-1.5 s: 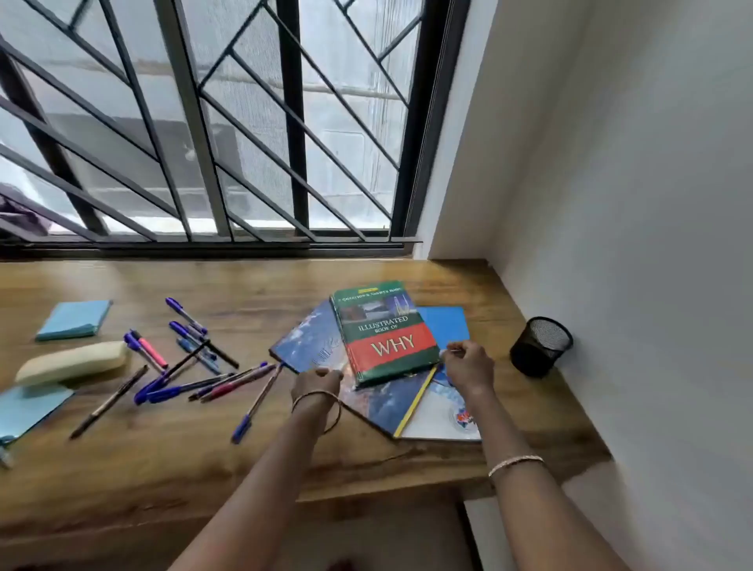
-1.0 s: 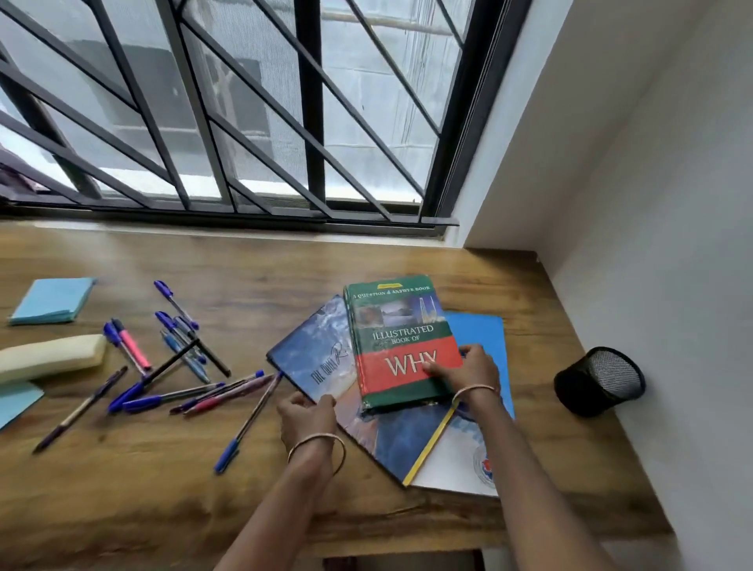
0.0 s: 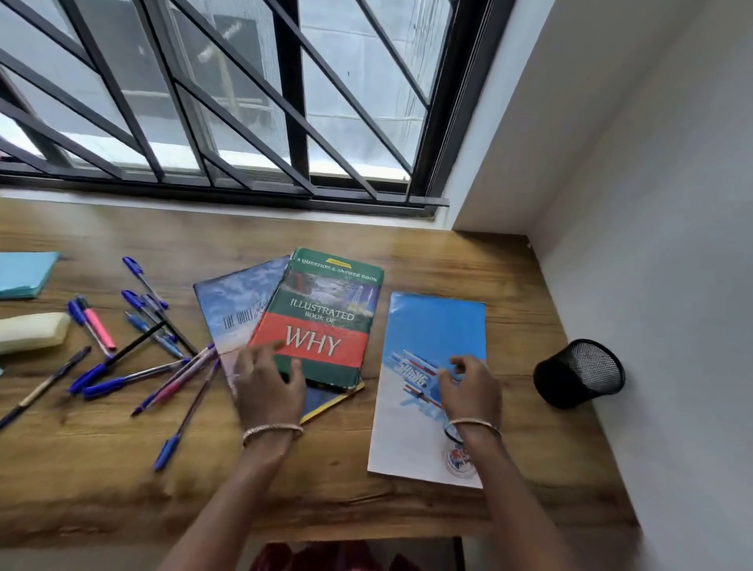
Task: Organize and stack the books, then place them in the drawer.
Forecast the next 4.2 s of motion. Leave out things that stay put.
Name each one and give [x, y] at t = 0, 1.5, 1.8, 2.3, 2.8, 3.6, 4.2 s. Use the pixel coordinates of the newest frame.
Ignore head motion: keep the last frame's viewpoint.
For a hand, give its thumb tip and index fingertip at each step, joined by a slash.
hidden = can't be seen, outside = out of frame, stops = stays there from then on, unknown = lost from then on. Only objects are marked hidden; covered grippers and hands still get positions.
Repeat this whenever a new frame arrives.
notebook with sunset car cover: [247, 324] [260, 379] [229, 353] [177, 344] [439, 382] [463, 394] [486, 492]
left hand: [295, 364]/[283, 346] [253, 393]/[243, 377] [195, 385]/[191, 361] [129, 386]/[122, 363] [395, 424]/[395, 403] [427, 430]/[411, 432] [327, 340]/[317, 333]
right hand: [442, 372]/[447, 364] [322, 345]/[359, 340] [333, 343]/[344, 340] [335, 349]/[357, 352] [481, 394]/[476, 387] [505, 406]/[513, 400] [412, 382]/[414, 375]

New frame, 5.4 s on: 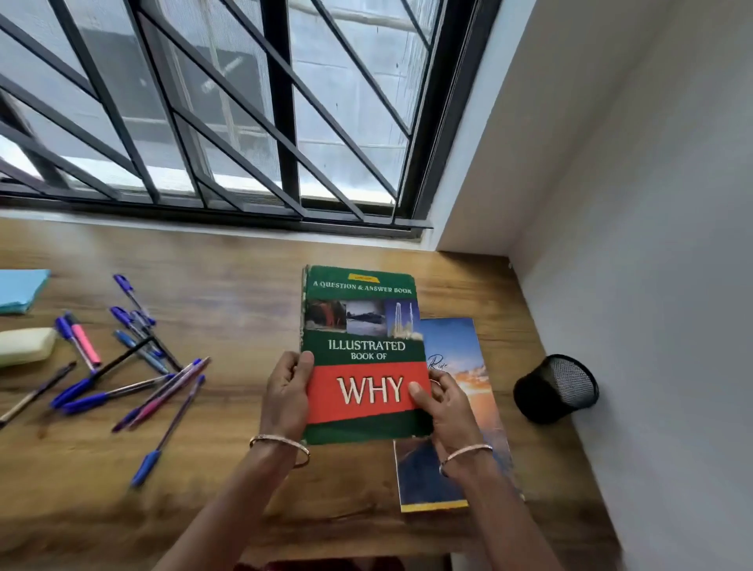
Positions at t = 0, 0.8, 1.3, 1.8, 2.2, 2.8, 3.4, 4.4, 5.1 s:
green and red WHY book: [365, 353] [449, 407] [450, 407] [450, 407] [450, 407] [450, 407] [450, 407] [451, 410] [447, 458]
notebook with sunset car cover: [465, 394] [465, 394] [465, 394] [465, 394] [465, 394] [465, 394] [465, 394] [478, 522] outside
wooden desk drawer: hidden hidden hidden [374, 539] [364, 540] outside outside outside outside
left hand: [306, 351]/[311, 372] [404, 420]/[396, 416] [360, 485]/[377, 482] outside [280, 542]/[308, 524] outside outside [412, 448]/[406, 454] [413, 474]/[399, 474]
right hand: [405, 386]/[412, 375] [493, 427]/[496, 418] [516, 473]/[517, 452] outside [416, 562]/[421, 546] outside outside [504, 445]/[505, 469] [502, 510]/[509, 500]

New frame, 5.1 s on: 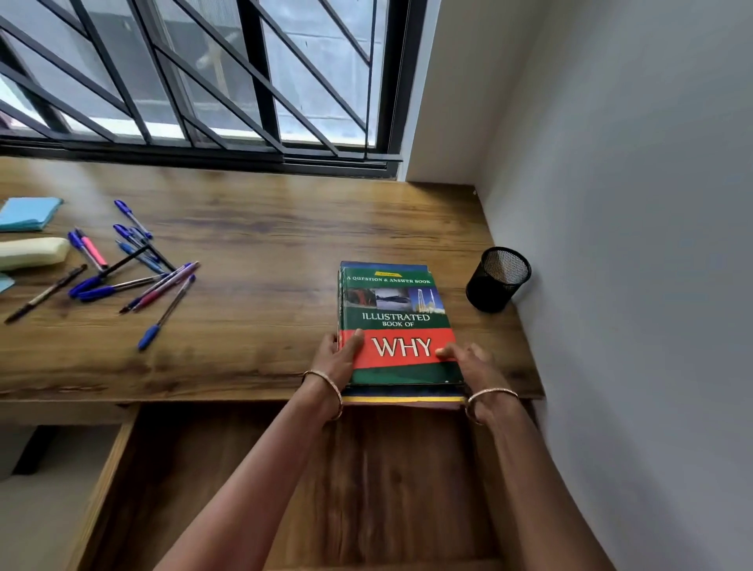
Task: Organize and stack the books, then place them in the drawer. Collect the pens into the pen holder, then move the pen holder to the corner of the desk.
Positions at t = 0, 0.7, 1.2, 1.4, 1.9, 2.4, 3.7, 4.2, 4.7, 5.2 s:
green and red WHY book: [395, 324] [412, 542] [412, 509] [414, 476] [421, 442] [425, 441] [405, 450] hidden hidden hidden
notebook with sunset car cover: [402, 394] outside outside [414, 555] [410, 507] [425, 500] [405, 492] hidden hidden hidden
blue and white skier notebook: [406, 405] [409, 505] outside [413, 568] hidden hidden hidden hidden hidden hidden
wooden desk drawer: [324, 489] [324, 489] [324, 489] [324, 489] [324, 489] [324, 489] [306, 480] [319, 427] [326, 411] hidden
left hand: [365, 333]/[357, 341] [350, 565]/[363, 535] [364, 510]/[358, 527] [372, 482]/[367, 483] [383, 445]/[380, 435] [390, 438]/[376, 437] outside/[262, 568] [285, 481]/[273, 452] [293, 443]/[279, 417] [390, 351]/[397, 346]
right hand: [433, 351]/[446, 354] [445, 555]/[440, 557] [444, 516]/[442, 527] [448, 495]/[444, 503] [447, 503]/[458, 470] [435, 546]/[445, 515] outside [353, 475]/[364, 448] [359, 433]/[377, 412] [480, 336]/[480, 333]

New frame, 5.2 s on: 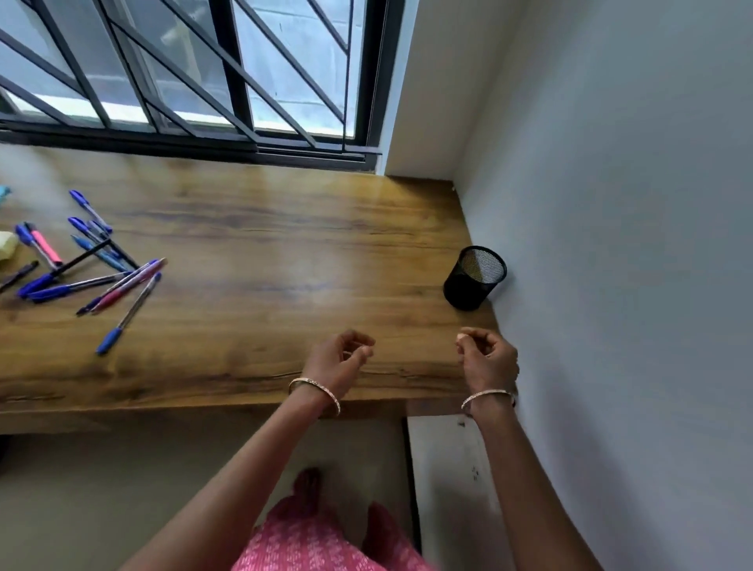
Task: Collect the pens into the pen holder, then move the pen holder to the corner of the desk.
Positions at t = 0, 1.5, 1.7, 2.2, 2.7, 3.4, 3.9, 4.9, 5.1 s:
black mesh pen holder: [474, 278] [312, 289] [302, 295] [231, 274] stops
clear pen with blue cap: [129, 314] [129, 314] [129, 314] [129, 314] [129, 314] [147, 314] [293, 218] [252, 255] [249, 259]
pink pen with red cap: [128, 286] [128, 286] [128, 286] [128, 286] [128, 286] [127, 286] [156, 240] [219, 268] [223, 267]
left hand: [366, 353]/[374, 349] [289, 322]/[284, 287] [278, 331]/[275, 293] [223, 358]/[232, 340] [72, 343]/[83, 335] [109, 306]/[95, 300] [129, 246]/[125, 241] [213, 243]/[214, 238] [215, 247]/[210, 234]
right hand: [457, 337]/[456, 334] [326, 315]/[333, 281] [318, 319]/[322, 288] [307, 354]/[303, 351] [152, 342]/[141, 330] [157, 309]/[153, 308] [282, 219]/[292, 217] [240, 255]/[255, 251] [238, 263]/[247, 251]

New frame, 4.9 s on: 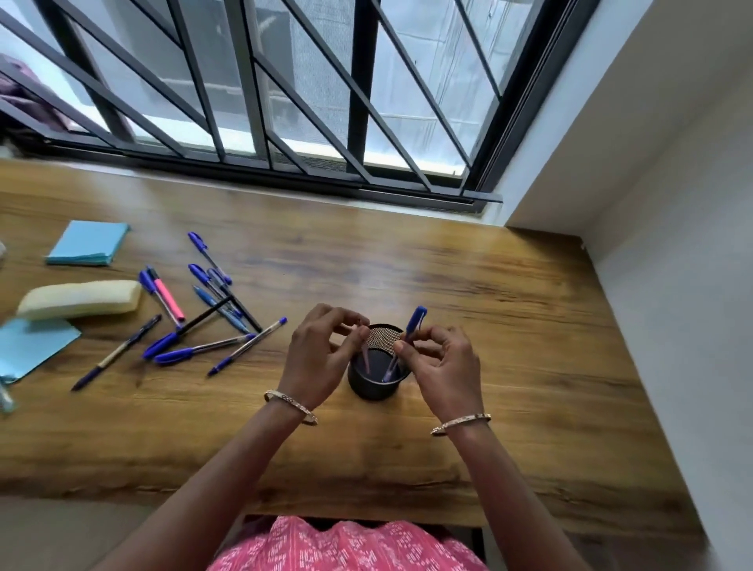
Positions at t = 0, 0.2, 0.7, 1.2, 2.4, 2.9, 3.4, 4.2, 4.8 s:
clear pen with blue cap: [404, 341] [400, 346] [353, 336] [353, 336] hidden hidden hidden hidden hidden
slim blue ballpoint pen: [247, 346] [247, 346] [247, 346] [222, 347] [372, 339] hidden hidden hidden hidden
clear pen with dark blue cap: [200, 350] [200, 350] [228, 342] [208, 348] [357, 343] [366, 343] [386, 344] stops
black pen with blue cap: [187, 327] [187, 327] [187, 327] [187, 327] [187, 327] [187, 327] [187, 327] [135, 307] [163, 281]
light blue gel pen: [220, 310] [220, 310] [220, 310] [220, 310] [220, 310] [220, 310] [220, 310] [213, 303] [238, 274]
left hand: [367, 328]/[366, 320] [369, 334]/[361, 315] [220, 355]/[218, 347] [192, 350]/[185, 340] [367, 332]/[361, 321] [375, 332]/[360, 319] [239, 304]/[232, 304] [147, 324]/[124, 321] [140, 288]/[132, 285]
right hand: [393, 343]/[407, 338] [387, 349]/[401, 339] [362, 302]/[365, 296] [251, 357]/[235, 347] [378, 351]/[386, 344] [409, 328]/[413, 319] [367, 297]/[366, 291] [226, 318]/[231, 313] [245, 306]/[256, 308]

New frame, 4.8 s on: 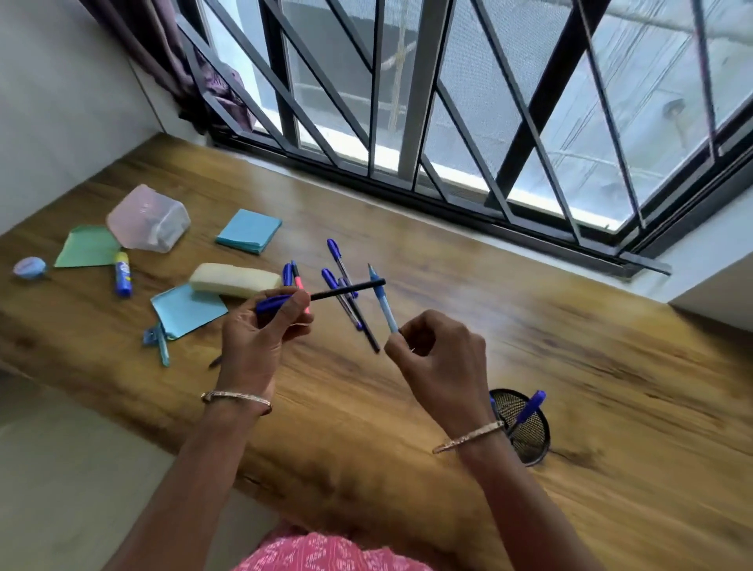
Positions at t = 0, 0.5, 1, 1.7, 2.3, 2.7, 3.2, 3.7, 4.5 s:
black pen with blue cap: [320, 294] [497, 386] [500, 435] [486, 425] [486, 425] [486, 425] [486, 425] [486, 425] hidden
light blue gel pen: [384, 301] [639, 367] [554, 380] [490, 420] [490, 420] [490, 420] [490, 420] [490, 420] hidden
clear pen with dark blue cap: [341, 298] [341, 298] [341, 298] [341, 298] [345, 292] [346, 297] [353, 308] [419, 304] [500, 422]
black pen with clear blue cap: [360, 319] [360, 319] [360, 319] [360, 319] [360, 319] [363, 314] [380, 333] [456, 269] [548, 411]
left hand: [301, 297]/[293, 291] [488, 373]/[479, 359] [520, 449]/[514, 385] [342, 321]/[339, 320] [357, 283]/[333, 289] [361, 289]/[336, 297] [363, 288]/[352, 307] [429, 299]/[416, 291] [525, 424]/[514, 389]
right hand: [387, 339]/[396, 343] [627, 404]/[610, 373] [550, 408]/[549, 399] [514, 382]/[518, 383] [376, 298]/[383, 298] [352, 333]/[374, 317] [378, 345]/[391, 341] [457, 285]/[463, 286] [531, 421]/[547, 418]

